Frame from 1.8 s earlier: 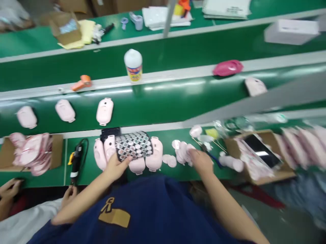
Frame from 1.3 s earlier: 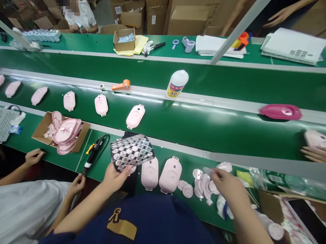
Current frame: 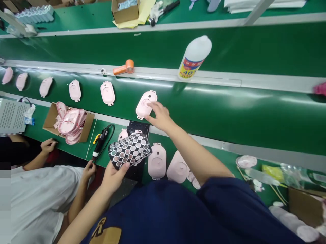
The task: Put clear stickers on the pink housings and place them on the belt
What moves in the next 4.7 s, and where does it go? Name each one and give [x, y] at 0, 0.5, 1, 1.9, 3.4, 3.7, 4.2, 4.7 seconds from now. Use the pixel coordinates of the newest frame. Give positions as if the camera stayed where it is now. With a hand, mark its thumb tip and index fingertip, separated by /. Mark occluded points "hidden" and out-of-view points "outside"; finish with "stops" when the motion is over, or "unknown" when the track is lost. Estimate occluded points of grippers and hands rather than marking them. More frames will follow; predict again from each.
black sticker sheet with white circles: [129, 150] [168, 171] outside outside outside [166, 243] hidden hidden
left hand: [128, 162]/[126, 154] [155, 197]/[152, 159] outside/[206, 203] unknown
right hand: [145, 118]/[146, 107] [195, 192]/[194, 197] outside/[287, 239] outside outside outside [161, 156]/[161, 158] [159, 153]/[159, 156]

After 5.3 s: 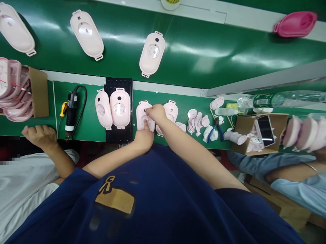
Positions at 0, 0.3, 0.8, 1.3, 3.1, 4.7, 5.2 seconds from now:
black sticker sheet with white circles: hidden hidden hidden [151, 140] [217, 142] hidden hidden
left hand: [149, 135]/[147, 133] [149, 136]/[147, 132] [147, 140]/[145, 136] [149, 136]/[151, 130] [240, 141]/[209, 120] unknown
right hand: [147, 111]/[147, 114] [146, 111]/[148, 111] [148, 107]/[152, 104] [205, 120]/[202, 117] [252, 161]/[273, 130] unknown

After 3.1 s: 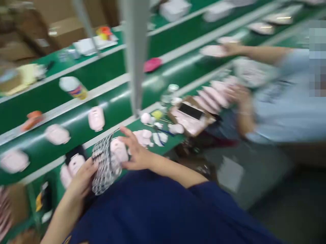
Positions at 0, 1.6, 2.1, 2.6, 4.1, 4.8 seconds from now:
pink oval housing: [66, 176] [66, 176] [73, 180] [72, 179] [77, 161] [110, 155]
pink oval housing: [77, 165] [77, 165] [77, 165] [79, 170] [97, 145] [117, 155]

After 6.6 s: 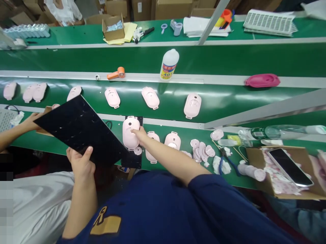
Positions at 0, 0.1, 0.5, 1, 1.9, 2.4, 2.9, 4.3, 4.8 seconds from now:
glossy black sticker sheet: hidden hidden [120, 143] [147, 136] [160, 138] [173, 135] [100, 127] [127, 70] [135, 69]
black sticker sheet with dots: hidden hidden hidden [170, 113] [181, 140] [202, 128] [213, 127] [250, 177] [258, 172]
right hand: [132, 129]/[135, 126] [131, 126]/[134, 125] [137, 129]/[145, 121] [161, 127]/[163, 119] [177, 134]/[178, 126] [195, 134]/[194, 128] [212, 137]/[215, 130] [261, 184]/[264, 176] unknown

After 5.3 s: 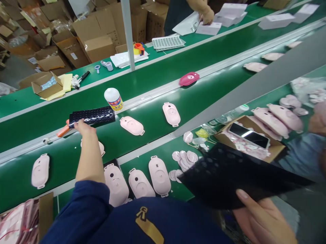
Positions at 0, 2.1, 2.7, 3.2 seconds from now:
pink oval housing: [132, 125] [151, 179] [162, 172] [162, 173]
pink oval housing: [100, 148] [143, 188] [146, 181] [146, 181]
black sticker sheet with dots: [237, 178] [72, 222] [54, 227] [38, 243]
left hand: [84, 111]/[84, 112] [80, 232]/[72, 238] [73, 239]/[41, 229] outside
right hand: [233, 184]/[239, 170] [149, 190]/[150, 182] [160, 180]/[159, 174] [161, 173]/[167, 160]

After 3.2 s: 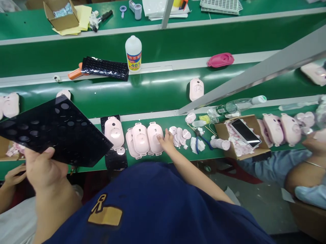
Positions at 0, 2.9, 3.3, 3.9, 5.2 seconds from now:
black sticker sheet with dots: [59, 134] hidden hidden [221, 149] [171, 195]

